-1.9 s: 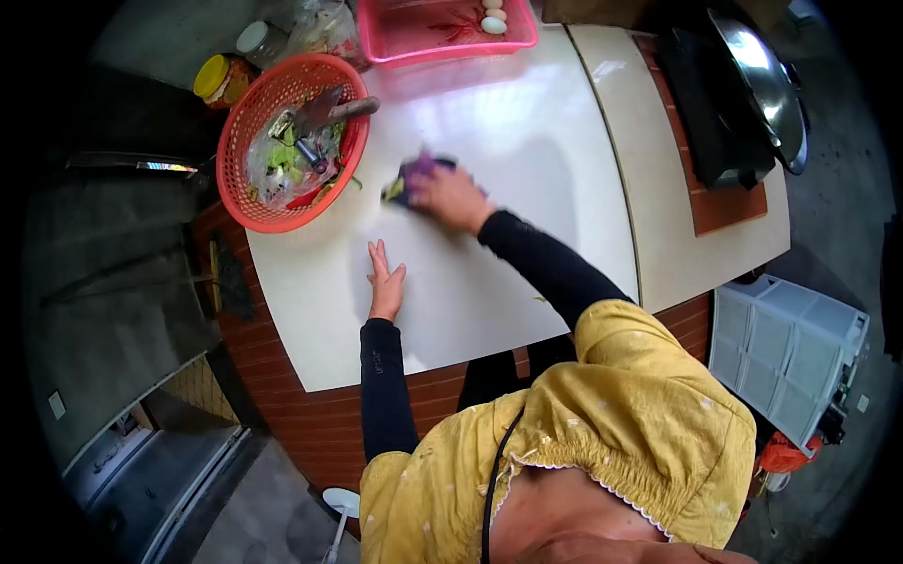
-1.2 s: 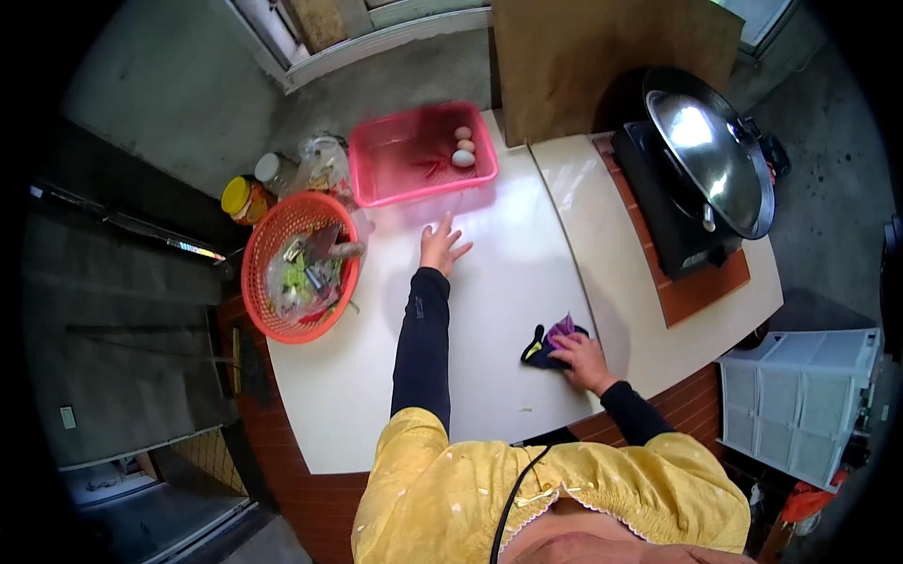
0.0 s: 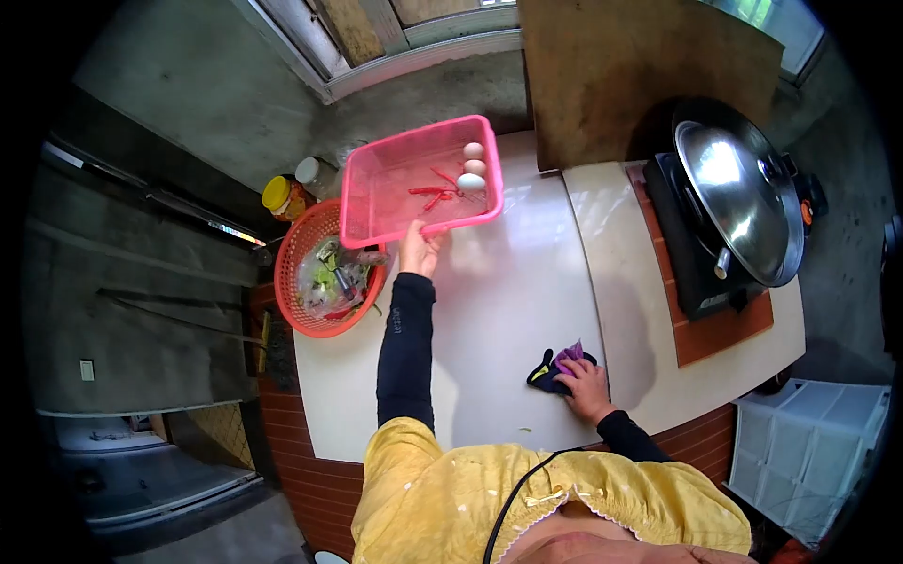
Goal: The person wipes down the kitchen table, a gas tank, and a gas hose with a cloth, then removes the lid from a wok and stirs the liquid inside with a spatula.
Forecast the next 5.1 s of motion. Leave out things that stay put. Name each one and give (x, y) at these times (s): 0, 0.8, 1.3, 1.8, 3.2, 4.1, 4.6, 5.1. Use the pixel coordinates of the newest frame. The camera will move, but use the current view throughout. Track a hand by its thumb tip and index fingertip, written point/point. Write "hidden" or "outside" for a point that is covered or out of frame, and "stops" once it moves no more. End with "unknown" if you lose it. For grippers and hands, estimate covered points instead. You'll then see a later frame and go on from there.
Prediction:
purple and black cloth: (562, 369) (557, 373) (556, 373) (555, 372) (518, 140) (431, 165) (411, 162) (478, 150)
pink rectangular basket: (420, 182) (305, 271) (300, 261) stops
left hand: (419, 221)/(424, 222) (315, 292)/(315, 295) (302, 276)/(306, 274) (299, 283)/(317, 285) (421, 325)/(394, 313) stops
right hand: (567, 396)/(558, 378) (565, 396)/(556, 382) (564, 398)/(554, 382) (564, 399)/(555, 382) (510, 137)/(516, 137) (429, 180)/(423, 173) (421, 173)/(405, 167) (477, 166)/(478, 150)

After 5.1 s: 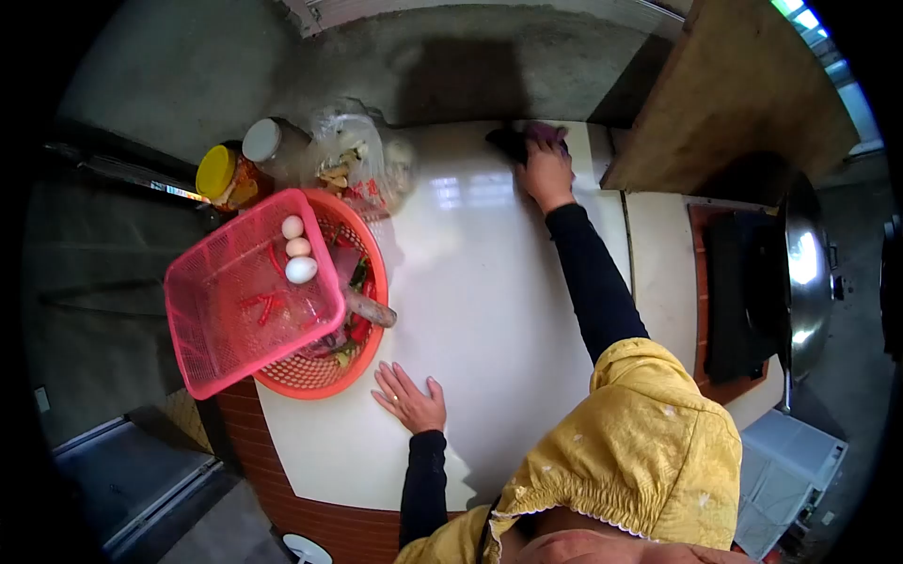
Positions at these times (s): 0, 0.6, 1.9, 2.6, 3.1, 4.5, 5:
purple and black cloth: (529, 141) (550, 180) (679, 216) (644, 221) (642, 216) (660, 287) (593, 225)
right hand: (523, 164)/(528, 141) (552, 209)/(554, 178) (671, 222)/(676, 204) (641, 249)/(637, 228) (639, 243)/(637, 220) (651, 320)/(656, 296) (586, 261)/(581, 236)

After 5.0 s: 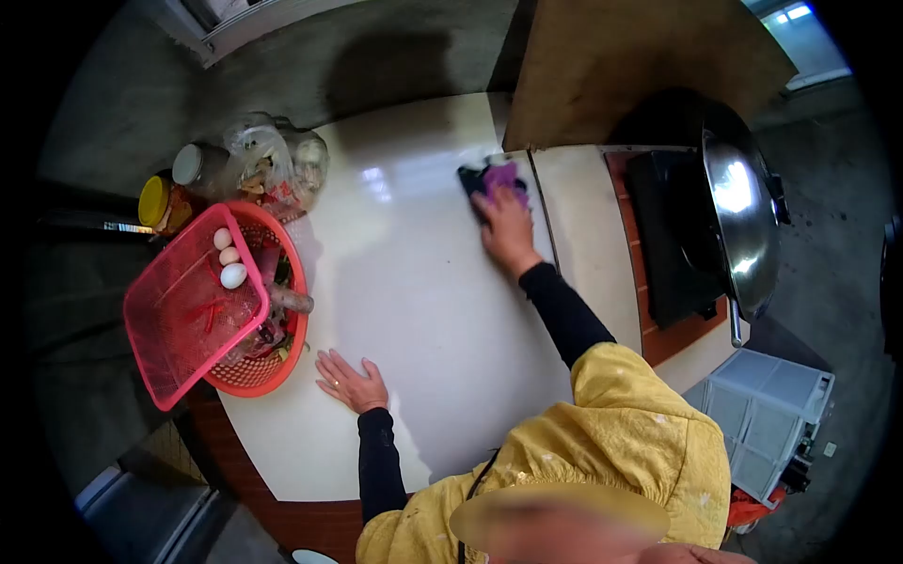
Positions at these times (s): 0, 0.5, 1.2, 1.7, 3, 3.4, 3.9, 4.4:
purple and black cloth: (492, 186) (444, 144) (422, 124) (389, 328) (518, 243) (552, 437) (515, 321) (410, 503)
left hand: (360, 361)/(328, 349) (362, 362)/(329, 351) (361, 361)/(328, 350) (359, 365)/(329, 353) (358, 365)/(330, 356) (358, 371)/(331, 358) (327, 497)/(309, 502) unknown
right hand: (491, 222)/(481, 199) (454, 170)/(441, 151) (423, 147)/(412, 126) (409, 356)/(395, 357) (517, 266)/(516, 243) (554, 460)/(549, 440) (523, 337)/(514, 318) (430, 511)/(412, 516)

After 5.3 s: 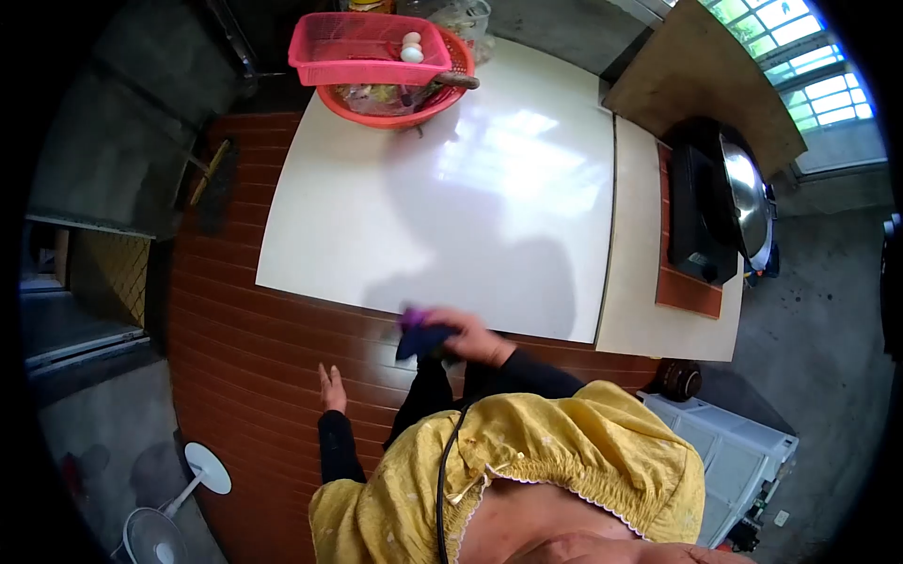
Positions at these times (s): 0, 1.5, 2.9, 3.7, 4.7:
purple and black cloth: (422, 333) (399, 165) (584, 389) (640, 317) (636, 300)
left hand: (332, 368)/(319, 363) (379, 458)/(382, 455) (367, 352)/(363, 345) (591, 331)/(592, 305) (630, 327)/(647, 310)
right hand: (445, 344)/(427, 325) (383, 183)/(379, 173) (597, 398)/(604, 384) (635, 406)/(645, 396) (812, 522)/(814, 529)

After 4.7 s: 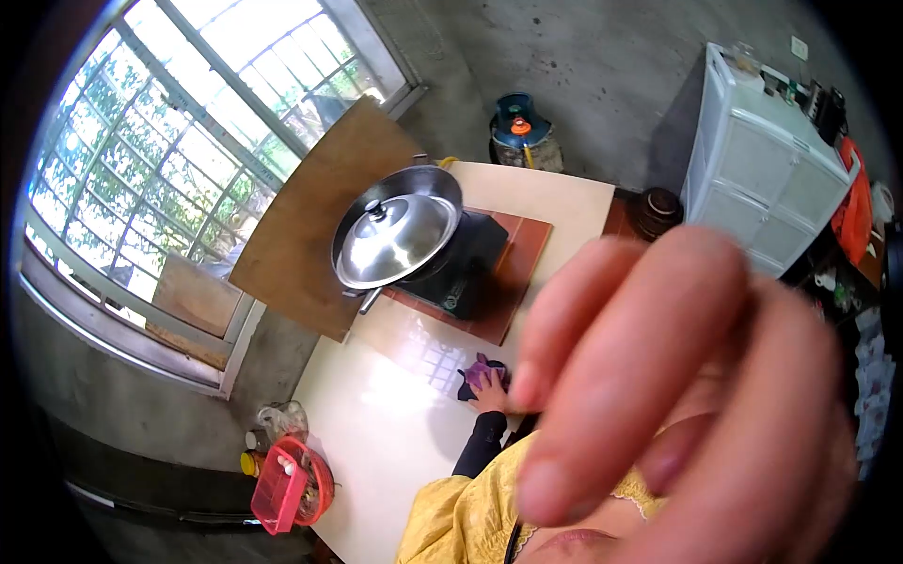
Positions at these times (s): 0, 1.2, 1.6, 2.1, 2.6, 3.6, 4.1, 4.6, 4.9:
purple and black cloth: (483, 375) (439, 372) (533, 345) (464, 364) (504, 359) (473, 355) (528, 380) (438, 401) (501, 462)
left hand: (506, 387)/(489, 370) (471, 368)/(449, 359) (556, 369)/(547, 344) (491, 369)/(469, 353) (521, 387)/(512, 360) (482, 373)/(474, 354) (517, 399)/(517, 377) (453, 419)/(442, 397) (493, 472)/(498, 452)
right hand: (671, 477)/(674, 525) (678, 292)/(671, 277) (680, 345)/(679, 333) (699, 348)/(698, 342) (695, 352)/(694, 344) (694, 347)/(693, 340) (660, 331)/(658, 322) (669, 351)/(668, 343) (666, 353)/(665, 345)

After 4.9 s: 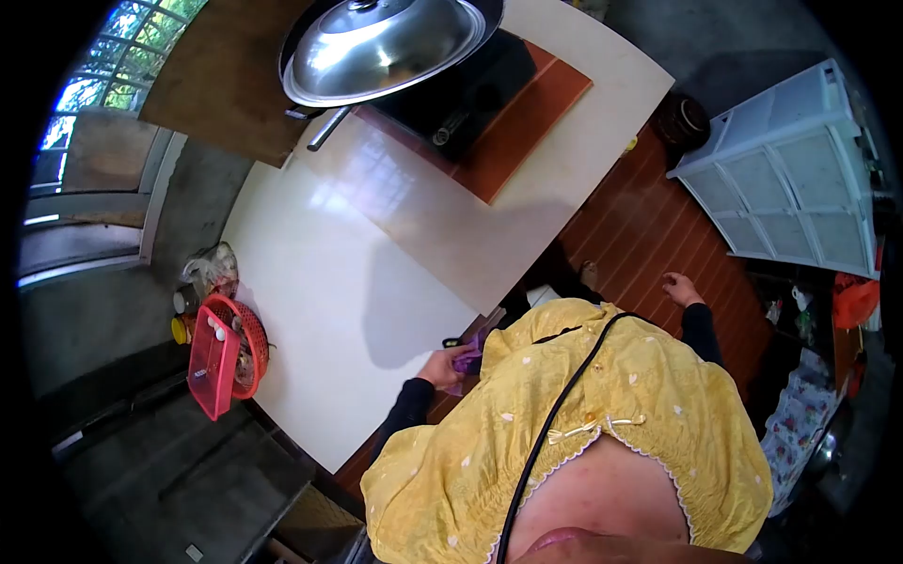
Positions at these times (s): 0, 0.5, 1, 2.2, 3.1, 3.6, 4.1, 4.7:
purple and black cloth: (467, 355) (461, 238) (481, 246) (517, 180) (594, 48) (709, 97) (505, 8) outside
left hand: (457, 370)/(465, 343) (476, 264)/(465, 244) (480, 271)/(467, 242) (545, 181)/(515, 167) (610, 67)/(611, 49) (696, 85)/(694, 77) (526, 15)/outside (536, 3)/outside
right hand: (666, 286)/(666, 274) (663, 286)/(663, 273) (681, 331)/(681, 323) (718, 321)/(715, 316) (740, 233)/(736, 232) (750, 192)/(746, 189) (735, 177)/(731, 178) (707, 111)/(702, 109)

